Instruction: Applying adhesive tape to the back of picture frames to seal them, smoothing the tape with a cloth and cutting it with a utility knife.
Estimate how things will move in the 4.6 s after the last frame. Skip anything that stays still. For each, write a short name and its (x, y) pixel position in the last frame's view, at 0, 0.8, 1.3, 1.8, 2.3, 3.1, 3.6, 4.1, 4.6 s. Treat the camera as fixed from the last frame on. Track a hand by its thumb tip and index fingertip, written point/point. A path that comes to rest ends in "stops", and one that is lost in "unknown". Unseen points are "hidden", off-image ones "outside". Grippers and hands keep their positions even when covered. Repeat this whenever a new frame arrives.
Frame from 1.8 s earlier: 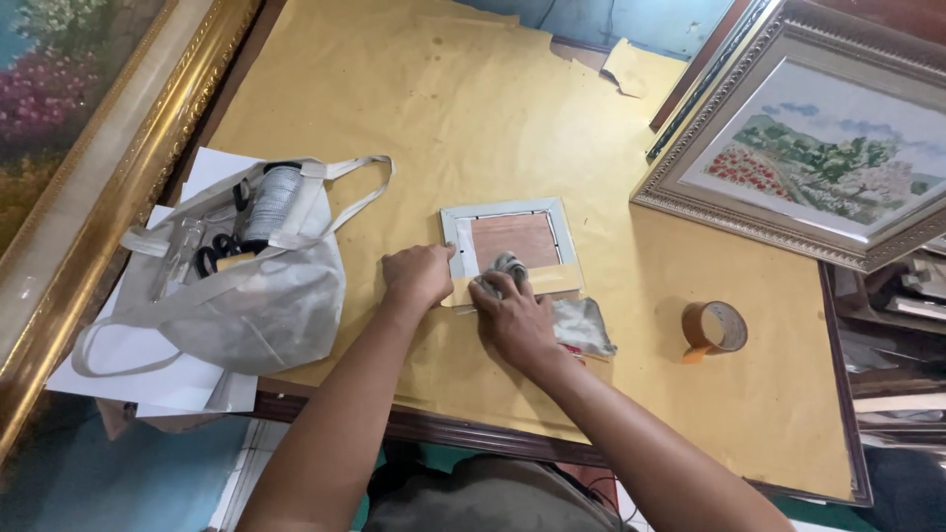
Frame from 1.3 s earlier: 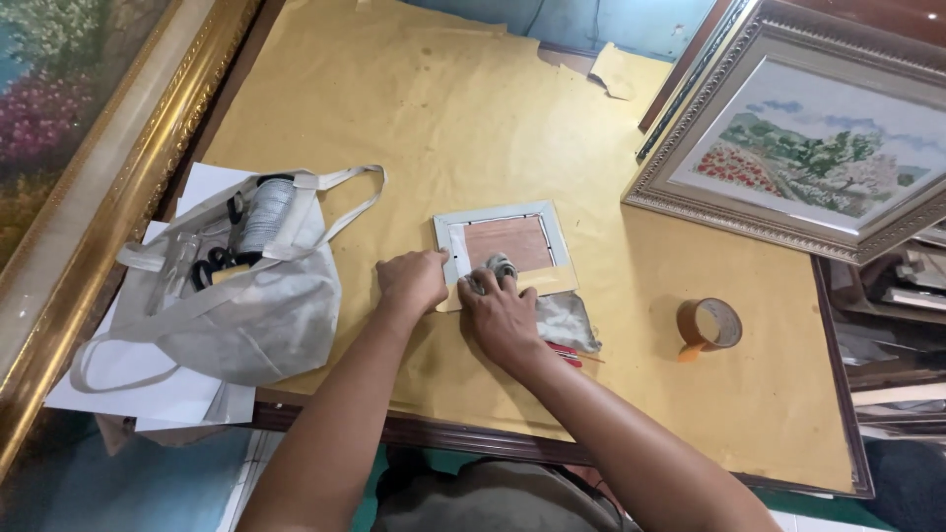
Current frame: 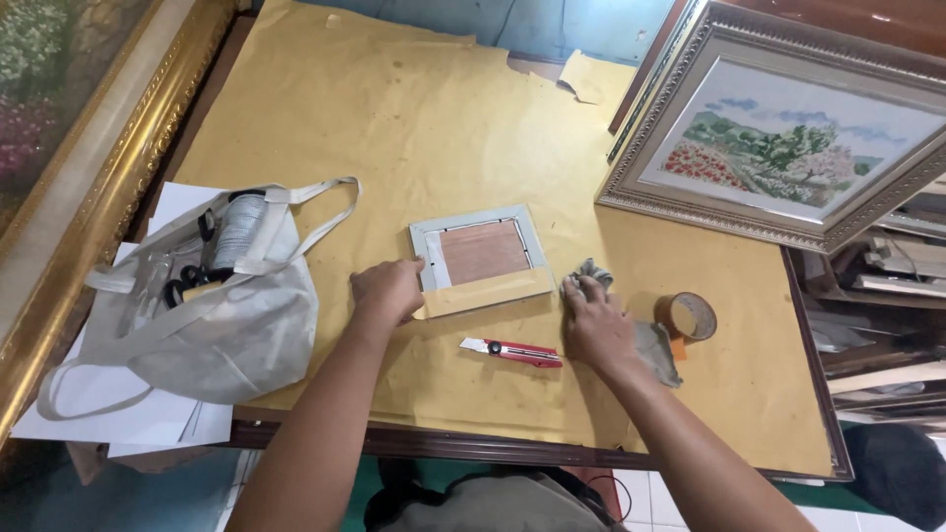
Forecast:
small picture frame with brown backing: (480, 260) (480, 260) (480, 260) (480, 260) (480, 260) (480, 260) (480, 260) (479, 266) (493, 222)
red utility knife: (513, 352) (430, 320) (419, 320) (421, 320) (428, 347) (469, 299) (564, 335) (574, 328) (574, 328)
left hand: (403, 303)/(421, 265) (407, 281)/(425, 270) (410, 279)/(423, 268) (407, 282)/(423, 268) (412, 280)/(421, 270) (418, 318)/(411, 288) (427, 347)/(421, 325) (441, 276)/(400, 277) (460, 207)/(473, 183)
right hand: (567, 308)/(564, 280) (440, 337)/(459, 333) (434, 363)/(449, 336) (435, 342)/(446, 337) (440, 367)/(450, 362) (478, 307)/(486, 301) (568, 317)/(561, 311) (540, 264)/(546, 244) (538, 260)/(567, 231)

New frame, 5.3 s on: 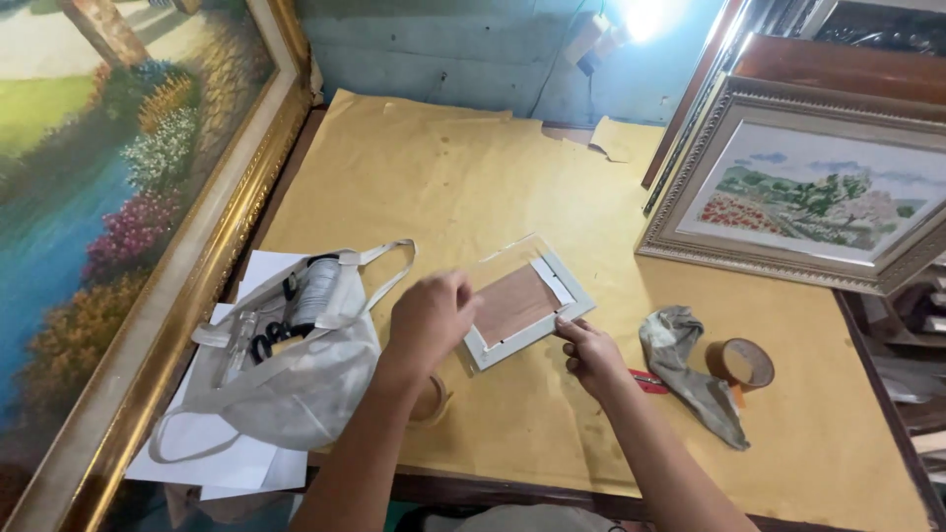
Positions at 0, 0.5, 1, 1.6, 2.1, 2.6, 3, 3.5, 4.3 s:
tan masking tape roll with pink core: (427, 399) (419, 379) (474, 350) (452, 367) hidden hidden hidden hidden hidden
left hand: (479, 302)/(467, 306) (446, 401)/(443, 397) (497, 358)/(491, 358) (473, 350)/(449, 347) (479, 349)/(457, 338) (479, 349)/(467, 328) (477, 347)/(466, 327) stops
right hand: (556, 321)/(559, 322) (556, 327)/(565, 324) (512, 338)/(512, 330) (567, 301)/(575, 282) (584, 305)/(595, 281) stops

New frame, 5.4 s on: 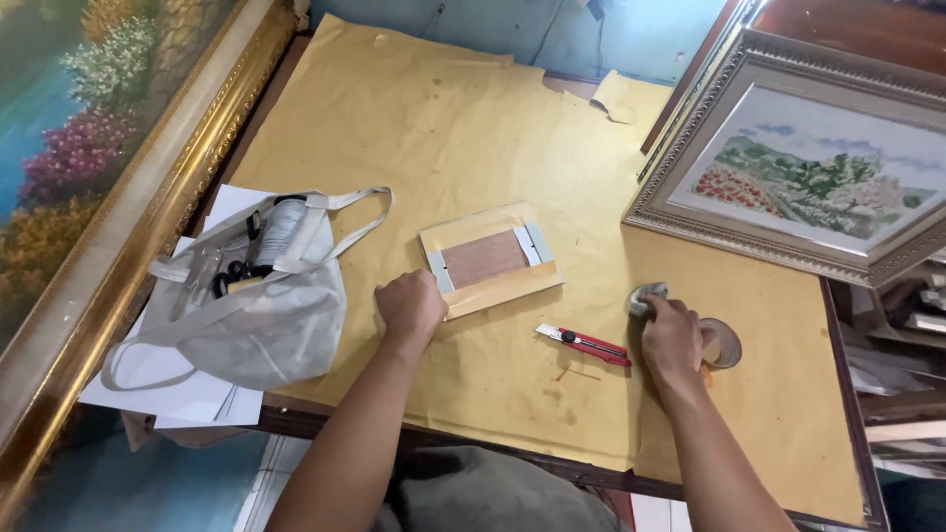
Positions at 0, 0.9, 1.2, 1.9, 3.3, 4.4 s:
grey cloth rag: (647, 310) (523, 346) (555, 338) (556, 324) (496, 342) (539, 322)
left hand: (425, 291)/(432, 296) (426, 289)/(432, 283) (427, 287)/(437, 269) (433, 276)/(435, 280) (431, 270)/(432, 286) (431, 271)/(433, 288)
right hand: (652, 317)/(641, 302) (470, 331)/(463, 301) (535, 305)/(542, 272) (542, 296)/(545, 261) (451, 330)/(447, 307) (513, 328)/(502, 290)

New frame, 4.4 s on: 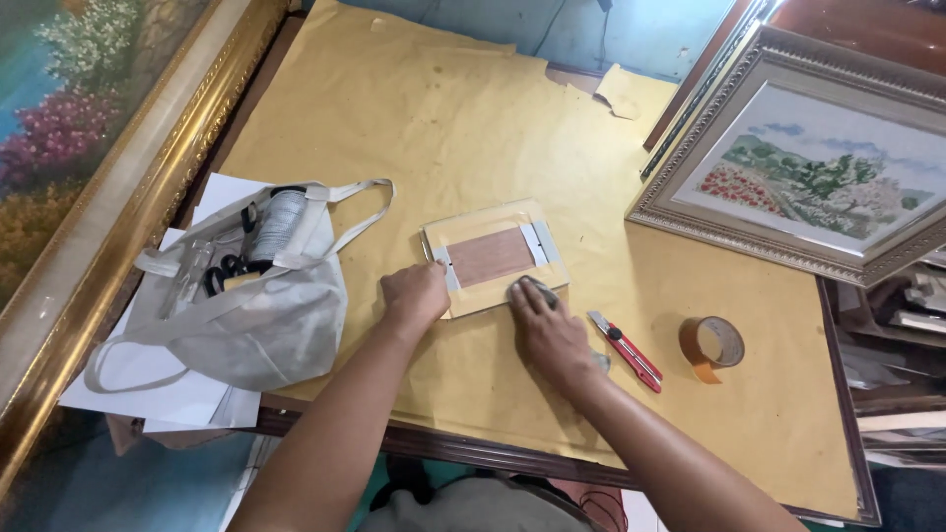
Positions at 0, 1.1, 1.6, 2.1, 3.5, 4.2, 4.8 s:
grey cloth rag: (562, 322) (570, 367) stops
red utility knife: (627, 350) (635, 362) (485, 338) (439, 323) (456, 349) (458, 336) (499, 340)
left hand: (439, 267)/(438, 284) (438, 287)/(439, 287) (435, 291)/(439, 288) (438, 272)/(440, 284) (440, 270)/(439, 283) (442, 303)/(434, 266) (397, 337)/(391, 307)
right hand: (522, 326)/(511, 287) (614, 364)/(623, 356) (477, 319)/(492, 329) (452, 351)/(466, 337) (457, 354)/(478, 359) (471, 334)/(489, 330) (507, 325)/(523, 321)

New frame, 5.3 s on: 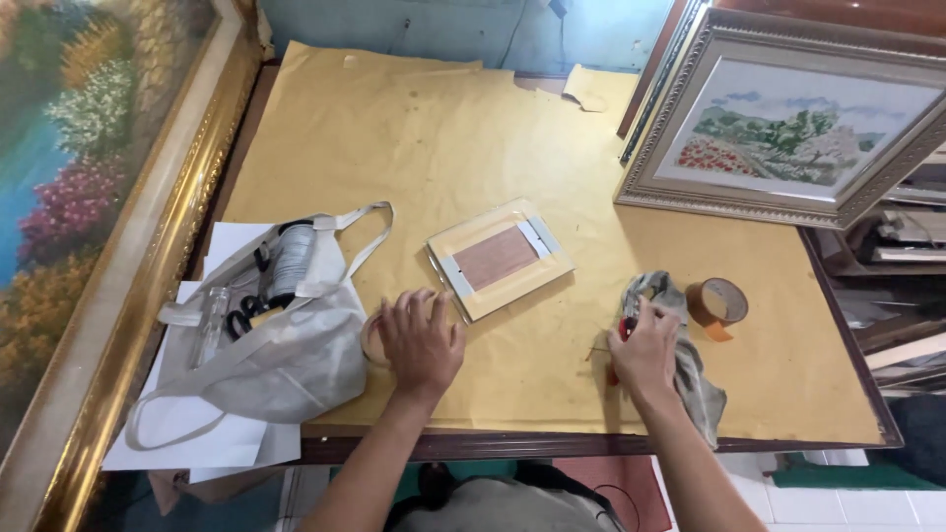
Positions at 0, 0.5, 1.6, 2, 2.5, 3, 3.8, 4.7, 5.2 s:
small picture frame with brown backing: (500, 260) (504, 264) (542, 256) stops
red utility knife: (622, 337) (658, 324) stops
tan masking tape roll with pink core: (381, 337) (380, 334) (436, 318) (519, 310) (482, 320) (478, 319) hidden hidden hidden
left hand: (453, 327)/(447, 294) (470, 244)/(440, 230) (454, 347)/(448, 318) (549, 337)/(534, 322) (520, 302)/(489, 293) (501, 312)/(482, 298) (502, 308)/(497, 293) (493, 298)/(499, 298) (491, 295)/(497, 299)
right hand: (612, 334)/(642, 299) (539, 301)/(545, 296) (546, 309)/(537, 294) (550, 324)/(544, 293) (574, 289)/(576, 270) (573, 291)/(575, 274) (579, 293)/(590, 280) (577, 295)/(591, 280) (594, 298)/(594, 277)

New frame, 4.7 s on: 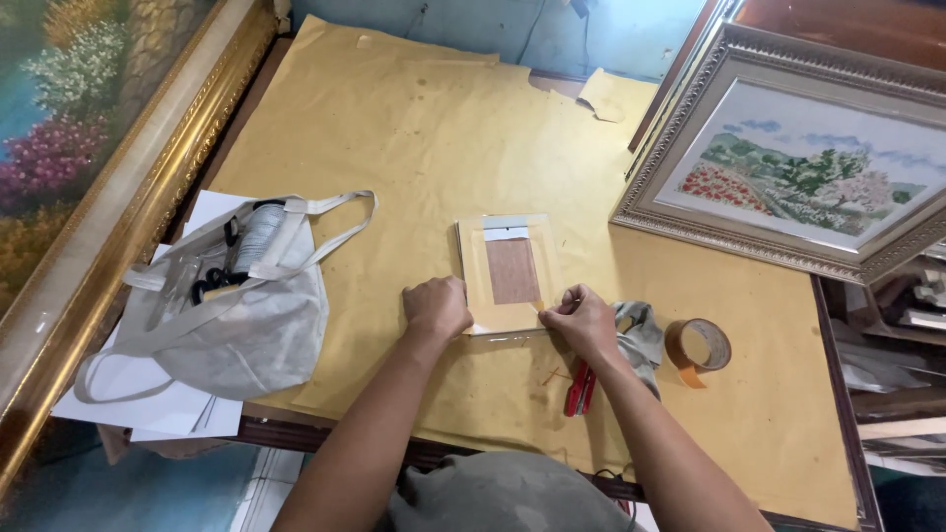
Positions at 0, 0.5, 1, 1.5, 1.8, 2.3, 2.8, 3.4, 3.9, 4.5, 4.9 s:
grey cloth rag: (641, 344) (641, 344) (638, 395) (632, 424) (559, 434) (529, 408) (521, 398) (534, 418) (526, 426) stops
red utility knife: (581, 384) (581, 384) (581, 384) (581, 384) (581, 384) (581, 384) (581, 384) (581, 384) (598, 364) (488, 336) (486, 334)
left hand: (454, 311)/(462, 311) (452, 307)/(461, 311) (452, 305)/(459, 307) (458, 298)/(460, 303) (458, 300)/(460, 303) (456, 298)/(458, 301) (459, 296)/(459, 299) (460, 297)/(460, 300) (461, 296)/(462, 297) (459, 295)/(462, 294) (461, 295)/(465, 268)
right hand: (545, 319)/(563, 306) (564, 325)/(567, 303) (642, 324)/(636, 327) (635, 305)/(653, 305) (489, 338)/(485, 322) (489, 342)/(486, 315) (482, 346)/(476, 310) (491, 363)/(490, 321) (582, 371)/(615, 359) (496, 348)/(511, 349) (497, 347)/(510, 348)

